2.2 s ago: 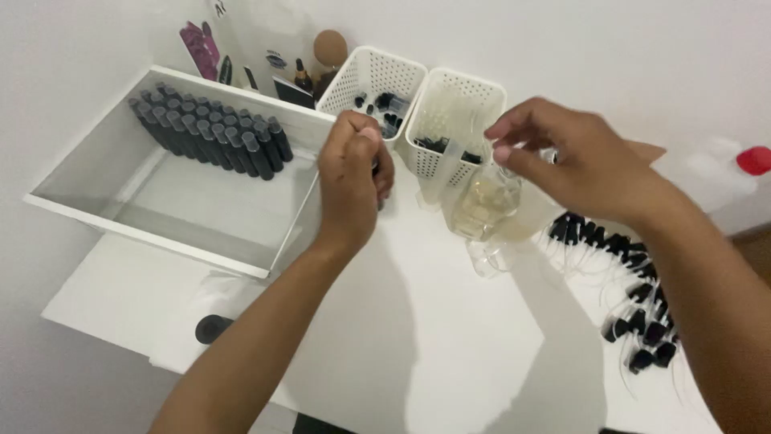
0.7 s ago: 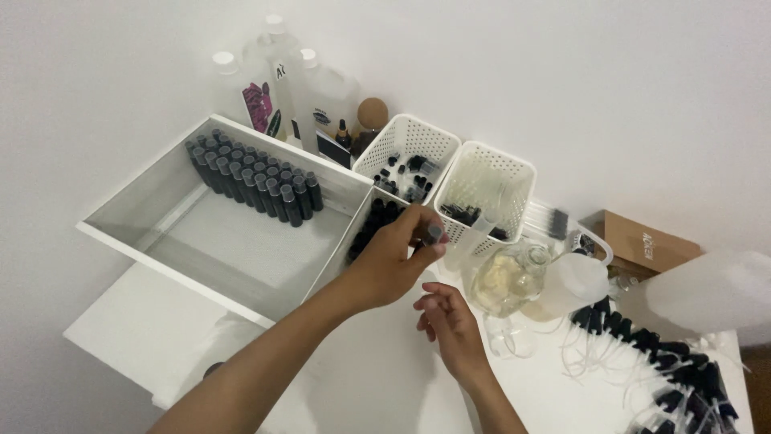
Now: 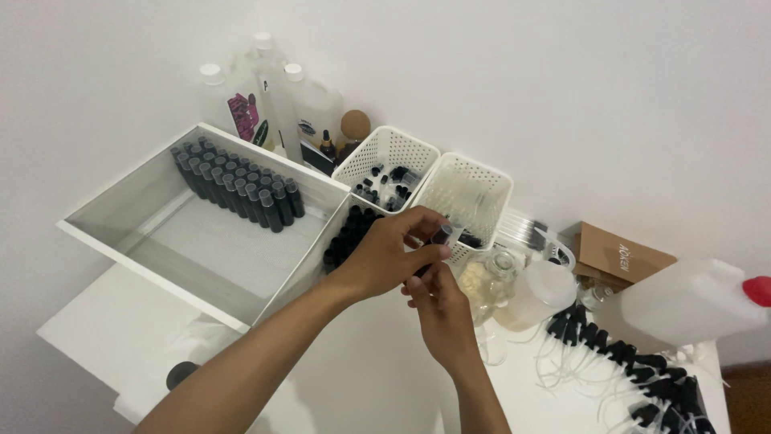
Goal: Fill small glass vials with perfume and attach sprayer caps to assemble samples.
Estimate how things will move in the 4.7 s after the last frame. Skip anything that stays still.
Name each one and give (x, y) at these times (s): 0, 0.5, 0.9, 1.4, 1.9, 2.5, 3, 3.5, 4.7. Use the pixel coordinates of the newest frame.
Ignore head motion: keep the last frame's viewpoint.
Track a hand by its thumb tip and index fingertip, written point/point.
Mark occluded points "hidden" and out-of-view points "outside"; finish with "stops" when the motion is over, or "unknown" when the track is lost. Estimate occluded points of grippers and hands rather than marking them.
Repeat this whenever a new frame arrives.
black spray vial with clear cap: (435, 246) (343, 202) (306, 208) stops
glass perfume bottle: (487, 285) (487, 285) (487, 285) (487, 285) (487, 285) (487, 285) (487, 285) (473, 286) (470, 288)
clear graduated cylinder: (440, 249) (440, 249) (440, 249) (440, 249) (440, 249) (440, 249) (440, 249) (440, 249) (433, 265)
left hand: (447, 250)/(447, 231) (341, 185)/(341, 177) (303, 199)/(306, 192) (290, 192)/(300, 188) (287, 189)/(302, 187) (301, 189)/(314, 181) (426, 284)/(420, 254) (420, 297)/(418, 278) (426, 296)/(418, 278)
right hand: (413, 278)/(412, 281) (428, 292)/(435, 264) (437, 321)/(441, 283) (467, 326)/(469, 287) (509, 316)/(514, 277) (517, 314)/(521, 274) (532, 306)/(547, 272) (461, 302)/(503, 260) (462, 291)/(520, 277)

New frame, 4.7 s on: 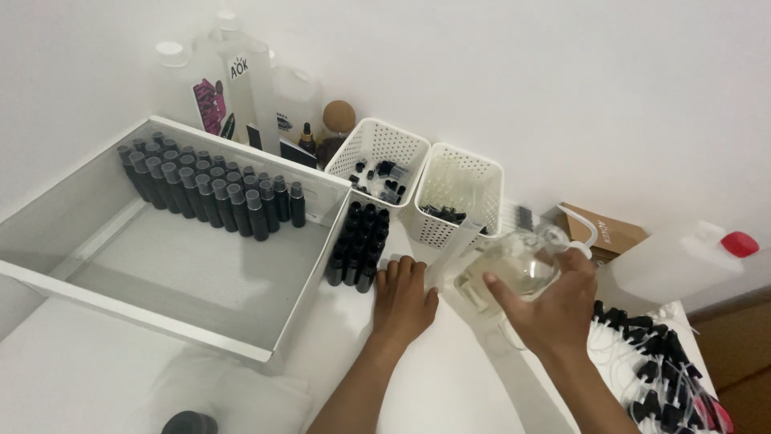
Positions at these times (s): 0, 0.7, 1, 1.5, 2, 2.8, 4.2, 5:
glass perfume bottle: (506, 272) (532, 269) (531, 272) (542, 274) (547, 275) (554, 273) stops
right hand: (490, 277)/(547, 256) (509, 277)/(536, 211) (510, 285)/(510, 221) (519, 283)/(508, 221) (524, 280)/(507, 216) stops

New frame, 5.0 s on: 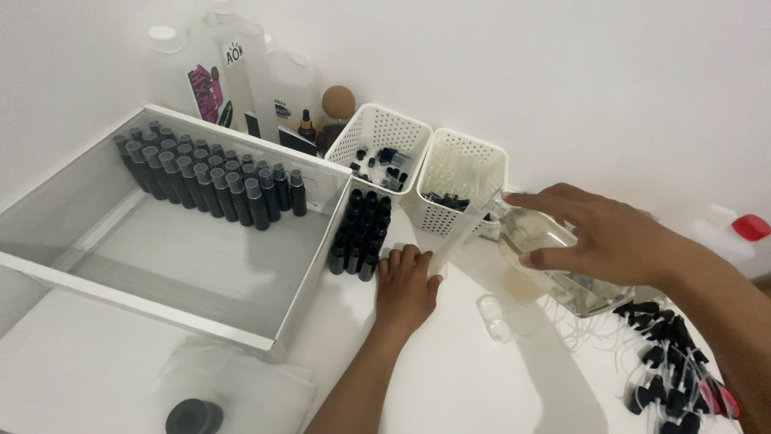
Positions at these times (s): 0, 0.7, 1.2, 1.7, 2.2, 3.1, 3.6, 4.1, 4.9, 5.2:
glass perfume bottle: (559, 258) (559, 257) (558, 257) (559, 257) (559, 256) (559, 256) (558, 257) (557, 257) (500, 240) (489, 251)
right hand: (528, 259)/(506, 194) (528, 259)/(506, 194) (528, 259)/(506, 195) (527, 259)/(506, 194) (528, 258)/(506, 195) (530, 258)/(506, 195) (527, 257)/(507, 194) (525, 258)/(507, 194) (490, 256)/(508, 193) (485, 269)/(509, 215)

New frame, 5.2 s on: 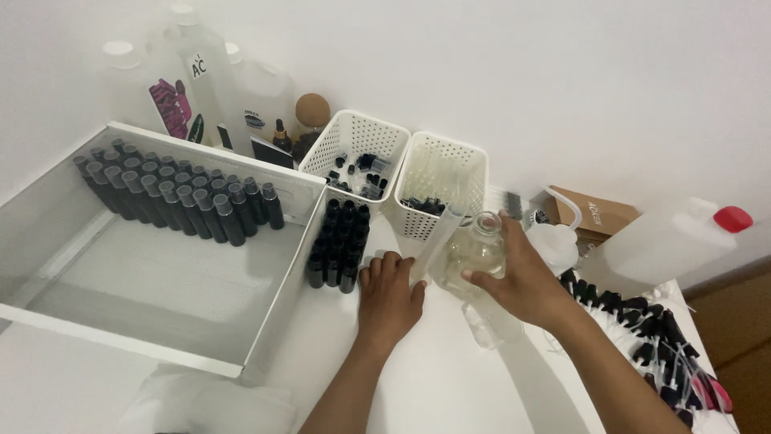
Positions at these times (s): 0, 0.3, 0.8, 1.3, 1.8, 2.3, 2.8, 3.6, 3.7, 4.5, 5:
glass perfume bottle: (473, 257) (471, 260) (481, 262) (489, 261) stops
plastic squeeze wash bottle: (551, 248) (551, 248) (551, 248) (551, 248) (552, 260) (582, 278) (559, 285) (561, 284) stops
right hand: (467, 277)/(489, 220) (467, 274)/(507, 216) (486, 277)/(525, 209) (506, 272)/(546, 229) (521, 281)/(562, 244) (576, 288)/(594, 239) (550, 299)/(567, 256) (550, 296)/(572, 255) (551, 295)/(573, 252) (559, 294)/(580, 253) (557, 294)/(577, 250)

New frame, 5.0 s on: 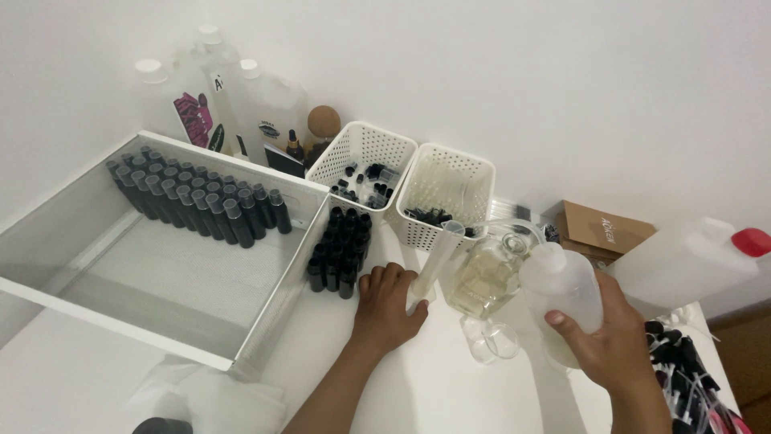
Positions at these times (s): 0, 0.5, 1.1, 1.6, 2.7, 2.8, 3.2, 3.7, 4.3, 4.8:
plastic squeeze wash bottle: (561, 301) (559, 302) (557, 302) (558, 303) (553, 304) (553, 305) (555, 304) (575, 298) (553, 280) (547, 273)
left hand: (423, 304)/(415, 280) (424, 304)/(415, 281) (424, 304)/(415, 281) (424, 304)/(415, 281) (425, 304)/(416, 282) (425, 304)/(416, 280) (426, 303)/(416, 280) (424, 304)/(414, 282) (424, 304)/(416, 280) (405, 289)/(414, 272)
right hand: (555, 313)/(579, 269) (551, 313)/(576, 271) (549, 314)/(576, 269) (548, 314)/(575, 269) (545, 316)/(575, 269) (545, 316)/(575, 271) (548, 315)/(576, 267) (572, 296)/(601, 257) (534, 288)/(570, 265) (566, 295)/(573, 289)

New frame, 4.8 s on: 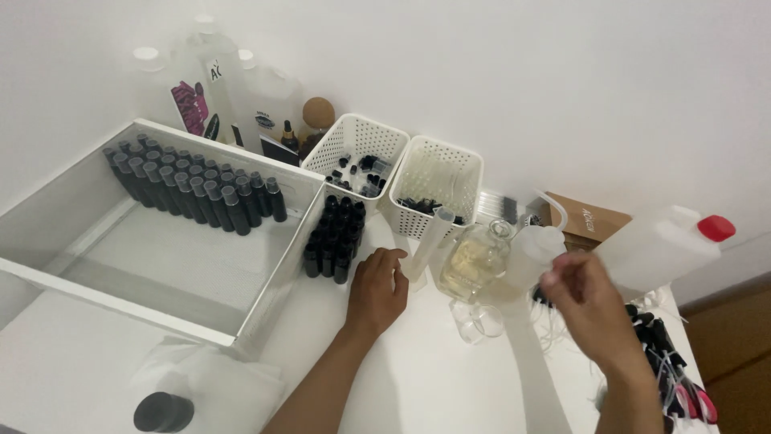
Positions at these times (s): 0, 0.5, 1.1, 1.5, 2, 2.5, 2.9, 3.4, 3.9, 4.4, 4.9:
clear graduated cylinder: (426, 246) (426, 246) (426, 246) (426, 246) (451, 249) (501, 279) (484, 264) (470, 256) (465, 253) stops
small clear beaker: (477, 319) (481, 320) (439, 285) (390, 247) (397, 249) (411, 255) (414, 258) stops
left hand: (396, 273)/(405, 256) (400, 264)/(406, 259) (438, 295)/(427, 263) (386, 266)/(376, 230) (398, 264)/(383, 232) (417, 269)/(396, 238) (423, 273)/(404, 243) stops
right hand: (545, 275)/(552, 270) (477, 339)/(482, 309) (435, 299)/(447, 264) (441, 238)/(460, 216) (460, 239)/(470, 231) (509, 262)/(493, 245) (485, 264)/(484, 242) (473, 260)/(470, 241) (466, 256)/(461, 236) stops

